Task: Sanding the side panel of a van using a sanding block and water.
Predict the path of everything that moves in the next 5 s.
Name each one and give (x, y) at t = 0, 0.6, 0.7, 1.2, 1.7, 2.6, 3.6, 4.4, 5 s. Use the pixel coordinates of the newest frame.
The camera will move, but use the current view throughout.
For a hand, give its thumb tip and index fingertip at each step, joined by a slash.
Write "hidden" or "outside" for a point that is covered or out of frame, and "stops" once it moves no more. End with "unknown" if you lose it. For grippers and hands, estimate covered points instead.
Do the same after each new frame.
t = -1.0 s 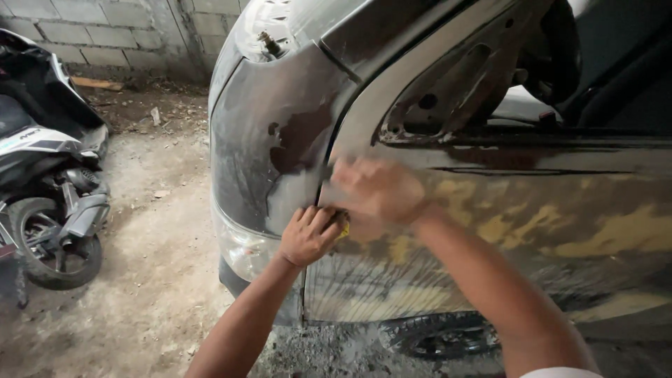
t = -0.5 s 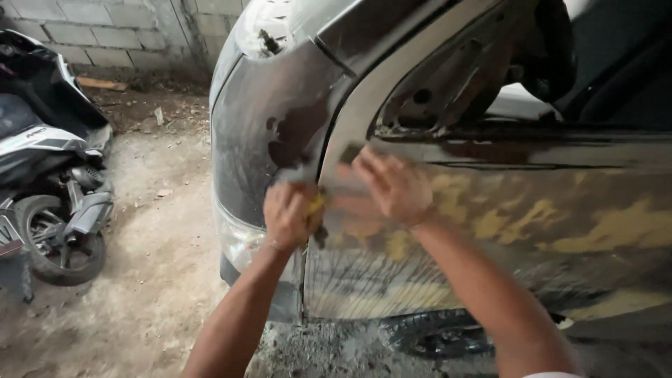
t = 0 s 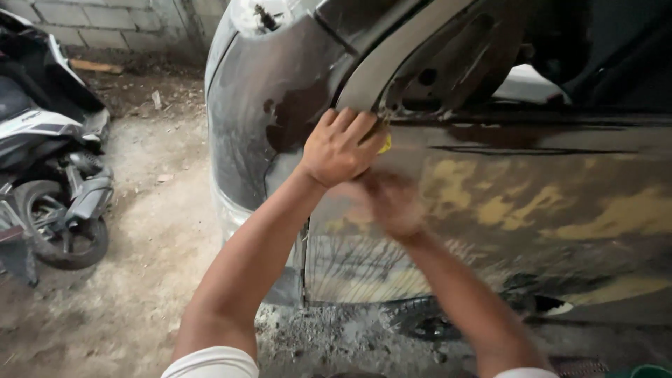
yellow cloth: (383, 142) (368, 150) (367, 153) (370, 136) (363, 106) (473, 134) (323, 90) (319, 87) (315, 87)
small dark sanding block: (332, 191) (316, 231) (318, 227) (330, 206) (384, 152) (453, 183) (329, 209) (343, 131) hidden
left hand: (375, 144)/(382, 132) (361, 159)/(368, 139) (360, 158)/(366, 140) (372, 144)/(371, 122) (362, 116)/(360, 91) (437, 171)/(459, 137) (330, 103)/(326, 78) (327, 98)/(323, 75) (325, 96)/(318, 71)
right hand: (344, 216)/(349, 197) (318, 243)/(306, 231) (323, 244)/(310, 233) (340, 223)/(334, 211) (368, 187)/(372, 170) (450, 189)/(457, 175) (340, 214)/(328, 202) (336, 180)/(335, 147) (332, 203)/(318, 185)

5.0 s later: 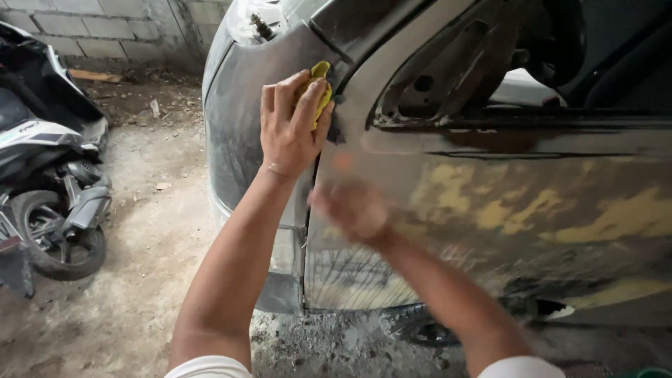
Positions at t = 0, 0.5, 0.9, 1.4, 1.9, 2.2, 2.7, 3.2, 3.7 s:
small dark sanding block: hidden hidden hidden hidden (360, 187) (396, 178) (424, 165) (392, 165) (348, 170)
right hand: (336, 208)/(321, 189) (340, 227)/(321, 207) (325, 196)/(333, 170) (332, 212)/(323, 186) (381, 205)/(373, 186) (414, 204)/(399, 186) (424, 188)/(413, 174) (400, 181)/(393, 165) (364, 197)/(352, 177)

